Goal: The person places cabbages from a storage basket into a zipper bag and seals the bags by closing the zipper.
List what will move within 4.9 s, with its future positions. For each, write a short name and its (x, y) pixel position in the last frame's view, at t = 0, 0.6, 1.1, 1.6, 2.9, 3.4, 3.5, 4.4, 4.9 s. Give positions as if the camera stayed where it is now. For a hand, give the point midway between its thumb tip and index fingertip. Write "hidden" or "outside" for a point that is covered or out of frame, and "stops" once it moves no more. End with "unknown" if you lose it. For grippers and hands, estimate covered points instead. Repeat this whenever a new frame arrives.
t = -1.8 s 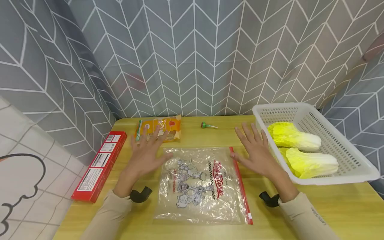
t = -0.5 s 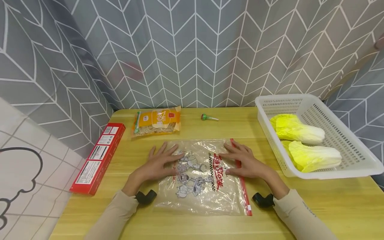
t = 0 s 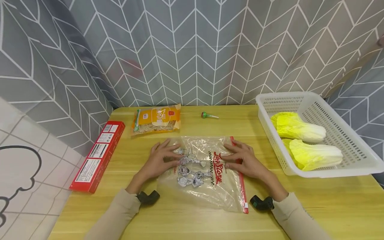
clear printed zipper bag with red zip: (203, 172) (202, 171) (201, 167) (192, 156) (187, 150) (187, 150) (187, 150) (181, 146) (178, 144)
left hand: (180, 161) (178, 159) (177, 154) (171, 142) (166, 142) (188, 154) (191, 155) (186, 155) (185, 156)
right hand: (222, 163) (224, 163) (224, 156) (217, 145) (208, 153) (207, 152) (207, 152) (208, 149) (209, 149)

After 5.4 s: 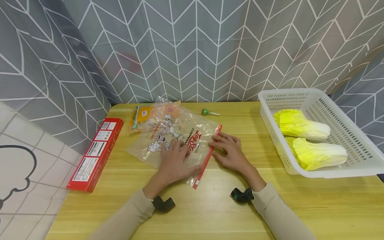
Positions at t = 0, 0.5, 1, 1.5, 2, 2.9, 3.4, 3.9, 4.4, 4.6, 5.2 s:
left hand: (194, 160) (198, 164) (197, 167) (193, 170) (193, 169) (192, 164) stops
right hand: (209, 150) (208, 150) (207, 150) (210, 143) (208, 150) (208, 150) (209, 146) (213, 139) (227, 129) (232, 125) (255, 117)

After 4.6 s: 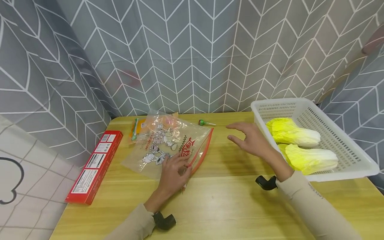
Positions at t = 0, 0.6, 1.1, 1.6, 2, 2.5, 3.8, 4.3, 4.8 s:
right hand: (226, 133) (247, 124) (255, 120) (276, 122) (298, 134) (309, 150) (308, 153) (307, 153) (310, 155)

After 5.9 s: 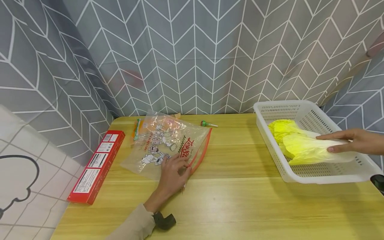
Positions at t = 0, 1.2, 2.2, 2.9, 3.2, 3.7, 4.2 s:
clear printed zipper bag with red zip: (168, 146) (168, 146) (160, 143) stops
yellow-white napa cabbage: (317, 149) (319, 133) (309, 128) (274, 117) (259, 116) (233, 121) (211, 141)
left hand: (189, 169) (187, 167) (179, 160) (178, 160) stops
right hand: (318, 144) (325, 126) (317, 120) (283, 114) (268, 113) (242, 118) (217, 136)

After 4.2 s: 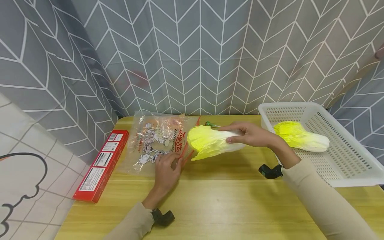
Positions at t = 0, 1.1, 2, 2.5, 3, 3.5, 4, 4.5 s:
clear printed zipper bag with red zip: (162, 143) (160, 140) (160, 139) (158, 139) (153, 140) (157, 133) stops
yellow-white napa cabbage: (216, 141) (207, 154) (205, 140) (203, 139) (199, 152) (204, 143) (205, 137) (199, 139)
left hand: (180, 159) (177, 152) (180, 153) (176, 152) (176, 151) (183, 157) (178, 152) (174, 150)
right hand: (222, 137) (212, 151) (214, 132) (210, 140) (203, 152) (209, 141) (215, 132) (212, 137)

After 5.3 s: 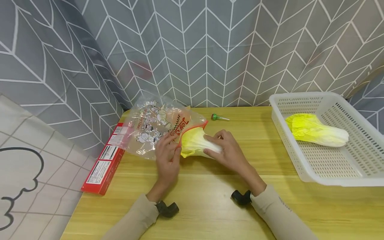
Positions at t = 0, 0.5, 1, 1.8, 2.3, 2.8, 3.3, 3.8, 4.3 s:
clear printed zipper bag with red zip: (162, 127) (176, 118) (176, 122) (176, 121) (174, 120) (174, 121) (173, 119) (170, 121) (175, 122)
yellow-white napa cabbage: (202, 143) (203, 128) (198, 134) (195, 131) (193, 128) (193, 132) (188, 124) (180, 127) (179, 125)
left hand: (178, 147) (186, 148) (183, 148) (183, 149) (183, 150) (184, 150) (185, 151) (182, 149) (187, 153)
right hand: (204, 144) (213, 129) (204, 140) (205, 139) (204, 138) (202, 143) (202, 131) (191, 136) (193, 136)

